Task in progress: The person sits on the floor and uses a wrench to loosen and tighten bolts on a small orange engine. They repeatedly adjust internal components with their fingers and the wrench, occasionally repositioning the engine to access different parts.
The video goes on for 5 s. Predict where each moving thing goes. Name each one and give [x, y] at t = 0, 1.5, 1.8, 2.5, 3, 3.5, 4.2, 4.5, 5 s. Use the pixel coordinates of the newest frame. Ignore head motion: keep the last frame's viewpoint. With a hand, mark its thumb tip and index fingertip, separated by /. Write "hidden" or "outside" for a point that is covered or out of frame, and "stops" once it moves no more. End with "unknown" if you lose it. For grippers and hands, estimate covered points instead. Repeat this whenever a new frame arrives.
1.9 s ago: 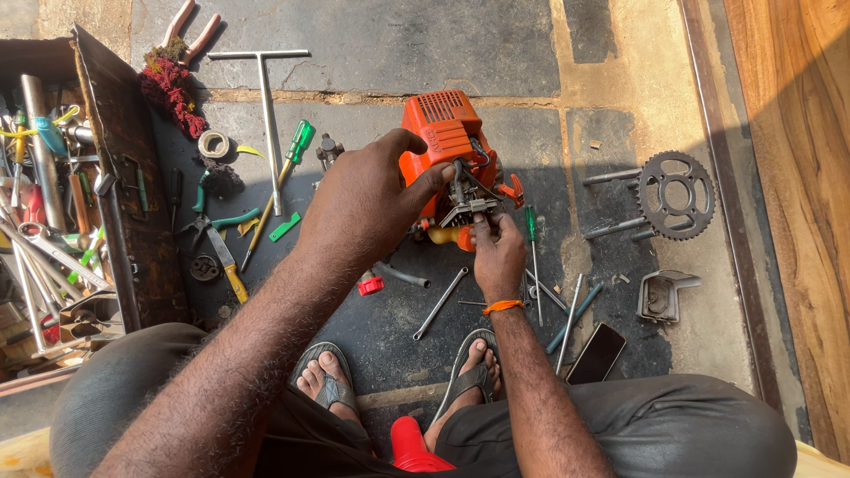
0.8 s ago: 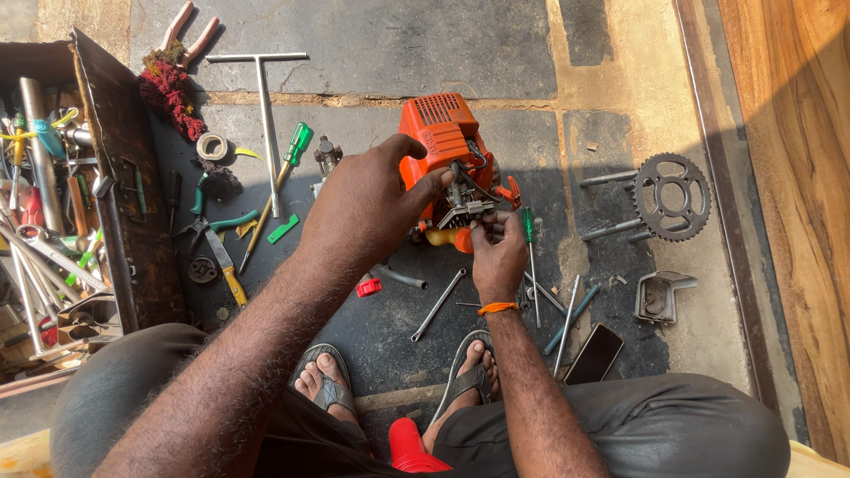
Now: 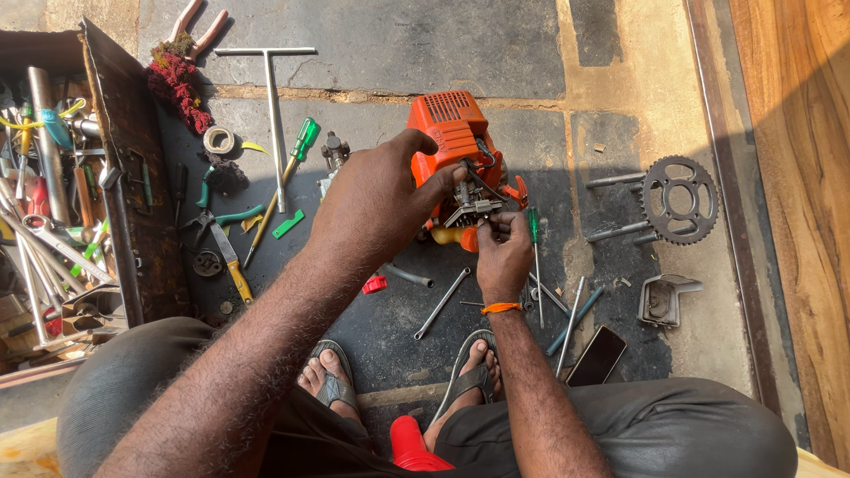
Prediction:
small silver bolt: hidden hidden hidden [575, 231] [542, 234] [497, 238] [487, 220] [485, 210] [489, 220]
left hand: [461, 176]/[424, 146] [317, 193]/[343, 233] [291, 185]/[311, 210] [448, 213]/[425, 222] [495, 235]/[476, 222] [475, 197]/[451, 198] [472, 208]/[449, 207] stops
right hand: [482, 224]/[492, 221] [608, 273]/[612, 274] [610, 283]/[631, 288] [573, 226]/[575, 219] [495, 251]/[498, 212] [501, 226]/[503, 221] [487, 216]/[490, 216] [483, 216]/[490, 215] [490, 223]/[494, 224]

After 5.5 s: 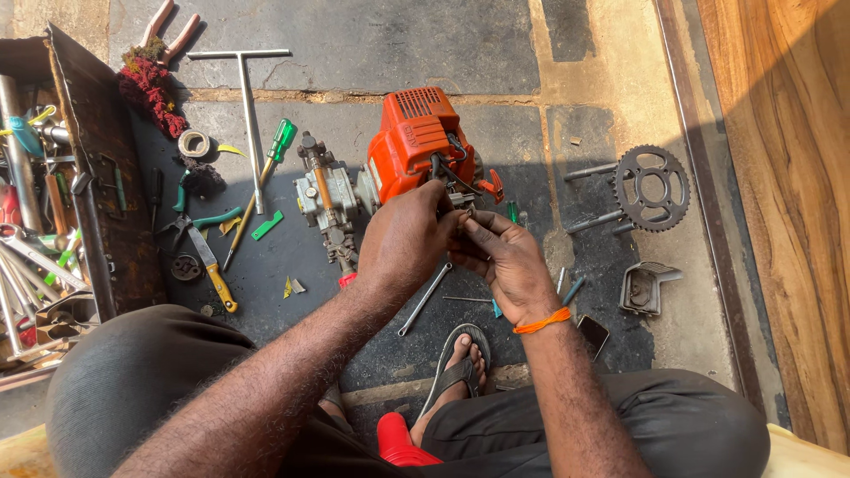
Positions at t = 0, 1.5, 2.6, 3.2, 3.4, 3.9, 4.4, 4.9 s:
small silver bolt: [466, 216] [449, 225] hidden [453, 221] [457, 221] [464, 223] [470, 225] [475, 227]
left hand: [461, 215]/[443, 213] [440, 218]/[422, 218] [448, 224]/[428, 217] [438, 210]/[429, 212] [424, 209]/[443, 205] [424, 217]/[446, 203] [430, 220]/[447, 208] [430, 186]/[428, 198]
right hand: [474, 223]/[462, 218] [458, 225]/[455, 220] [457, 223]/[454, 220] [463, 221]/[459, 224] [469, 217]/[467, 217] [435, 241]/[437, 222] [437, 240]/[441, 222] [480, 225]/[483, 221]

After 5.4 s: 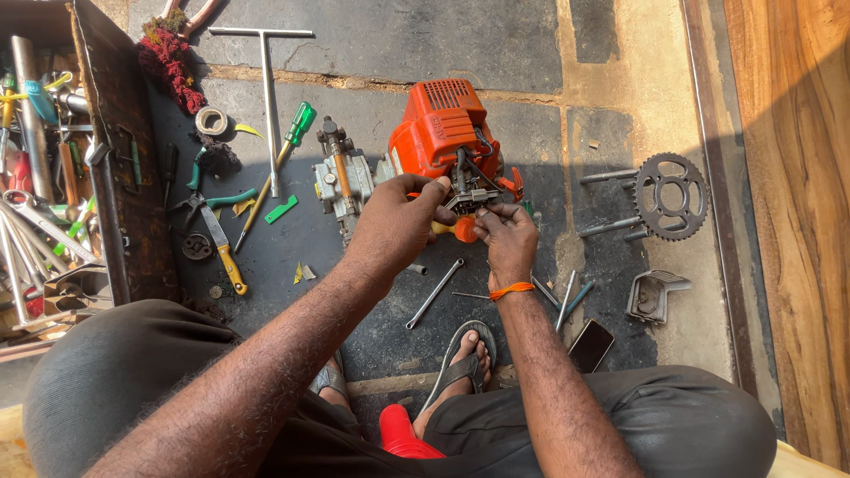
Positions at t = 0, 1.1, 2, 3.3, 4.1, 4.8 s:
right hand: [484, 211]/[489, 206] [486, 213]/[489, 209] [485, 213]/[488, 207] [485, 207]/[474, 215] [483, 211]/[484, 216] [480, 215]/[487, 216]

